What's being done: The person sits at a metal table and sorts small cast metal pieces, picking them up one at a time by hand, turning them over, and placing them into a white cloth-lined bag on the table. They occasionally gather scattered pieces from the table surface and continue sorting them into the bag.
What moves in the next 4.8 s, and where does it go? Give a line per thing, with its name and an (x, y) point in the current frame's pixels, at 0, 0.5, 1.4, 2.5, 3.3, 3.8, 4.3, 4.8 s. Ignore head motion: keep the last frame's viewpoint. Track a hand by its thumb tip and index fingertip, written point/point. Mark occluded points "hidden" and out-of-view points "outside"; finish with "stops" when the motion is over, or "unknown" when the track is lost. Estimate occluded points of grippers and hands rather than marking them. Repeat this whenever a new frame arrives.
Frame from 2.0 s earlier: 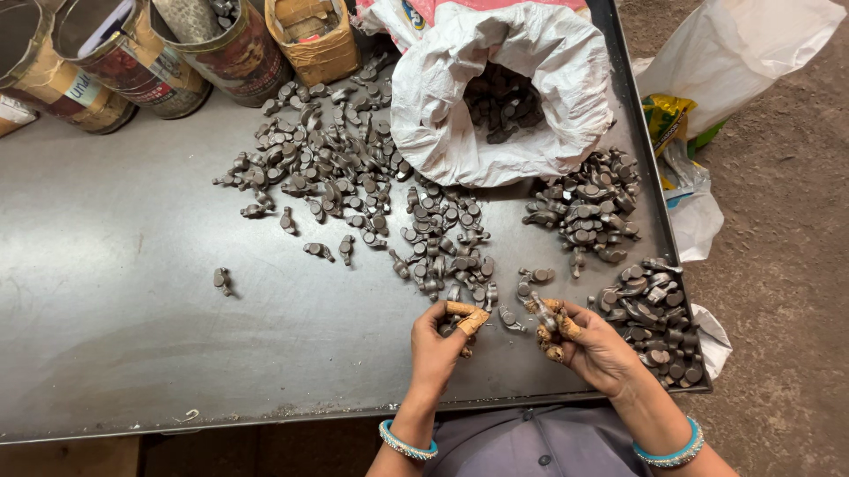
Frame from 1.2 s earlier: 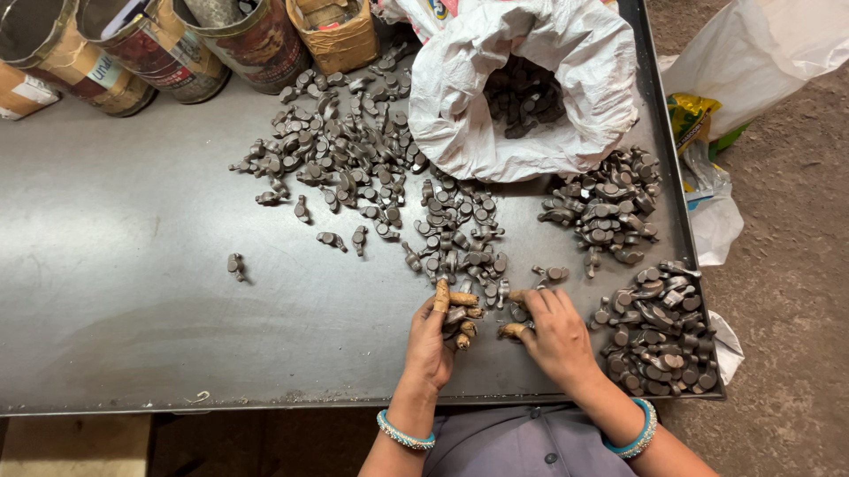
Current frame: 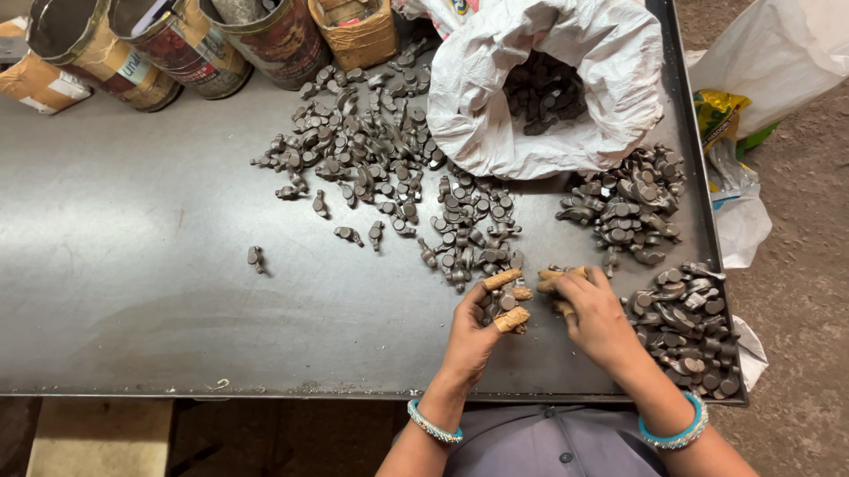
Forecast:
small bunch of cast metal pieces: (501, 303) (493, 304) (478, 313) stops
few cast metal pieces: hidden (553, 324) (601, 270) (569, 269) (582, 292) (586, 288) (665, 182) hidden
left hand: (521, 314)/(514, 277) (510, 309)/(505, 278) (490, 310)/(488, 293) (487, 309)/(486, 292) (488, 309)/(489, 295) (485, 309)/(485, 294) (483, 306)/(484, 295) (477, 302)/(480, 297)
right hand: (566, 307)/(547, 281) (578, 333)/(563, 300) (588, 275)/(598, 258) (572, 287)/(567, 251) (599, 288)/(574, 271) (597, 283)/(591, 268) (662, 175)/(657, 161) (534, 318)/(525, 292)

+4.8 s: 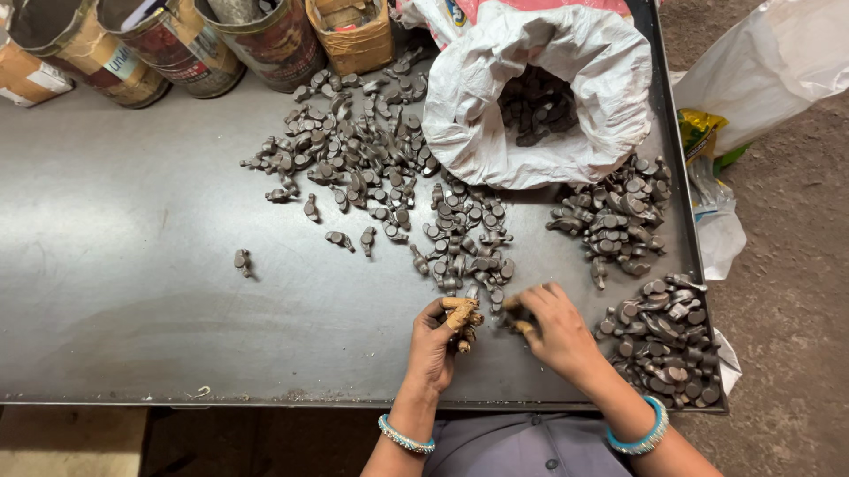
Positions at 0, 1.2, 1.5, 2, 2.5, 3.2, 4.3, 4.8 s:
small bunch of cast metal pieces: (462, 323) (464, 327) (466, 329) (473, 332) (473, 312) (312, 71) hidden hidden
few cast metal pieces: (505, 314) (532, 326) (534, 323) (534, 328) hidden hidden hidden hidden
handful of cast metal pieces: hidden hidden hidden hidden hidden (597, 225) (596, 211) (577, 204)
left hand: (466, 310)/(468, 304) (473, 315)/(474, 308) (476, 316)/(476, 310) (479, 317)/(484, 311) (455, 272)/(480, 283) (318, 39)/(313, 42) (579, 232)/(563, 178) (589, 232)/(569, 190)
right hand: (521, 326)/(513, 300) (547, 323)/(529, 307) (553, 323)/(528, 309) (544, 324)/(527, 314) (548, 331)/(549, 294) (595, 299)/(618, 263) (580, 248)/(600, 185) (592, 205)/(589, 180)

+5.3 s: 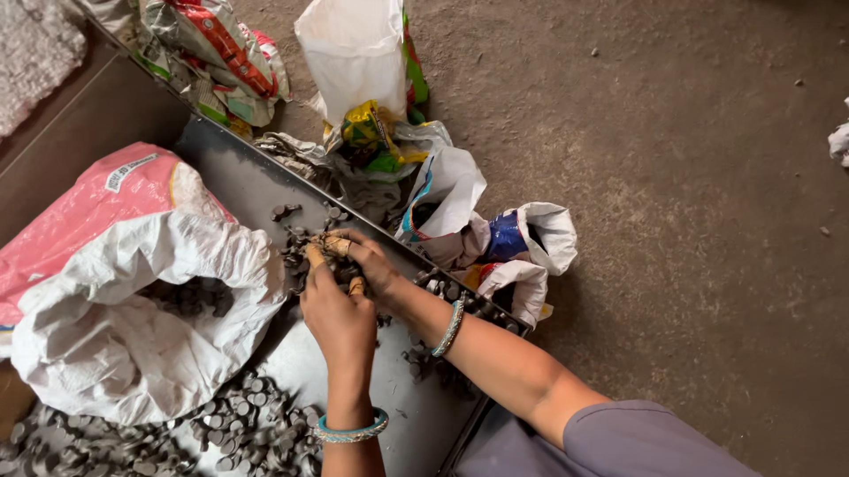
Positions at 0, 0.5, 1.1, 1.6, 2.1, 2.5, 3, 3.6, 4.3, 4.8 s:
handful of cast metal pieces: (337, 265) (366, 253) (372, 243) (530, 206) (595, 254) (592, 246) (533, 228) hidden hidden hidden
left hand: (351, 286)/(318, 251) (376, 259)/(353, 234) (324, 306)/(316, 286) (441, 242)/(438, 226) (415, 261)/(399, 258) (391, 286)/(374, 266) (368, 305)/(352, 288) (444, 232)/(425, 220) (391, 315)/(307, 282) (382, 296)/(329, 254)
right hand: (331, 234)/(317, 229) (363, 207)/(330, 219) (379, 202)/(346, 211) (560, 179)/(525, 179) (624, 228)/(598, 220) (619, 225)/(593, 213) (550, 223)/(546, 213) (482, 211)/(475, 203) (323, 232)/(307, 215) (423, 310)/(356, 230)

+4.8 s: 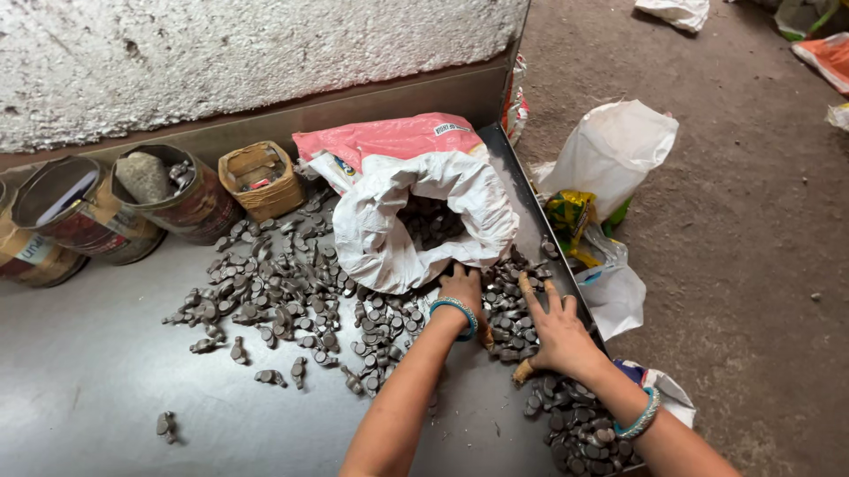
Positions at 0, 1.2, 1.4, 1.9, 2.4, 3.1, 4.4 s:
handful of cast metal pieces: (511, 307) (575, 275) (554, 290) (579, 297) (729, 429) (675, 440) hidden
left hand: (489, 338)/(474, 275) (590, 283)/(553, 250) (545, 276)/(535, 258) (521, 271)/(526, 253) (556, 312)/(558, 296) (479, 336)/(490, 323) (504, 358)/(459, 289)
right hand: (520, 377)/(523, 272) (585, 249)/(550, 239) (564, 259)/(540, 250) (609, 274)/(582, 254) (781, 418)/(753, 385) (711, 430)/(694, 408) (491, 228)/(488, 198)

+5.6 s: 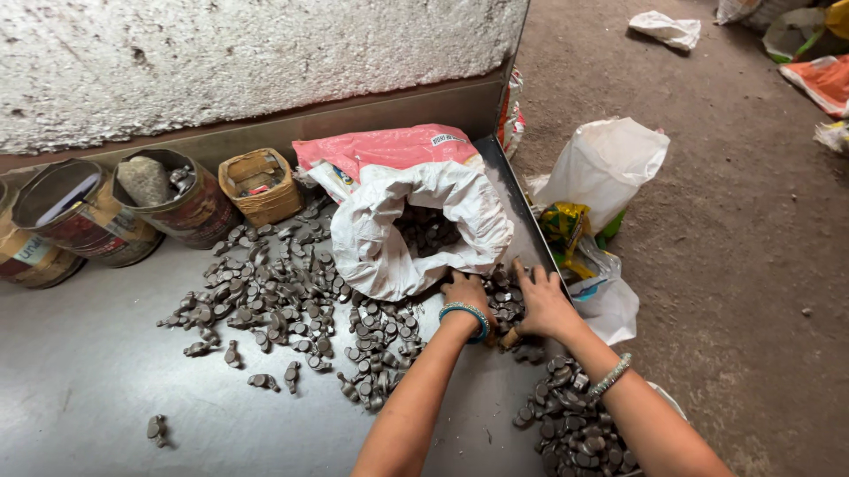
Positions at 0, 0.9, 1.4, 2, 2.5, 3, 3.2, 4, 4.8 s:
handful of cast metal pieces: (504, 299) (531, 286) (555, 285) (568, 289) (734, 454) outside (680, 451) hidden hidden
handful of cast metal pieces: hidden hidden hidden hidden (487, 258) (487, 258) (487, 258) (487, 258) (477, 286)
left hand: (498, 326)/(471, 276) (529, 288)/(525, 262) (564, 302)/(570, 263) (515, 262)/(514, 246) (558, 315)/(545, 300) (521, 321)/(523, 300) (510, 322)/(525, 300) (584, 307)/(572, 258) (476, 329)/(457, 258)
right hand: (505, 343)/(515, 253) (530, 254)/(513, 247) (554, 248)/(528, 234) (593, 268)/(570, 252) (785, 436)/(759, 417) outside/(747, 457) (713, 442)/(702, 428) (677, 338)/(669, 325) (475, 294)/(468, 270)

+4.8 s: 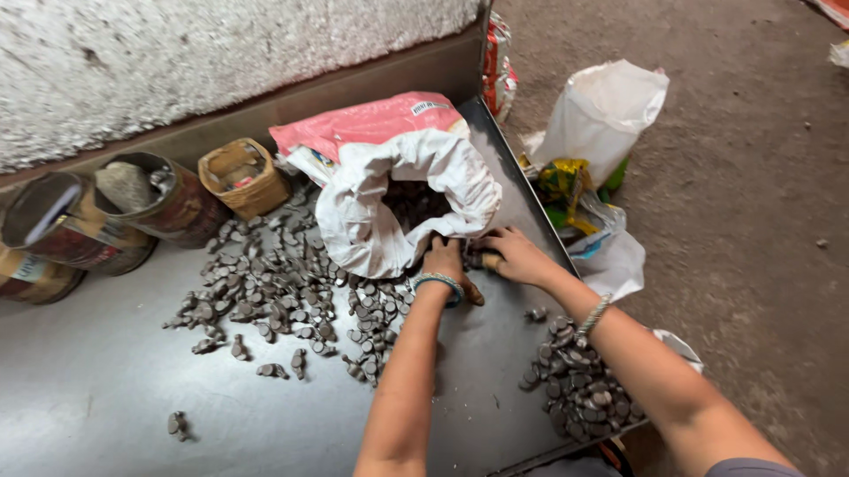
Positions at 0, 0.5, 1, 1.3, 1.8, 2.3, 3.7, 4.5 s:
white and pink woven sack: (405, 192) (405, 192) (405, 192) (405, 192) (405, 192) (405, 192) (428, 161) (453, 151)
handful of cast metal pieces: (474, 256) (491, 276) (505, 265) (552, 255) (650, 297) (778, 389) hidden hidden
left hand: (481, 296)/(455, 228) (483, 309)/(477, 238) (533, 280)/(514, 251) (561, 270)/(545, 235) (543, 300)/(534, 259) (343, 339)/(328, 314) (389, 163)/(358, 177) (374, 209)/(361, 188)
right hand: (475, 263)/(466, 240) (519, 319)/(522, 238) (523, 252)/(501, 239) (550, 217)/(519, 217) (651, 274)/(617, 270) (784, 359)/(789, 359) (417, 259)/(405, 241) (386, 241)/(382, 215)

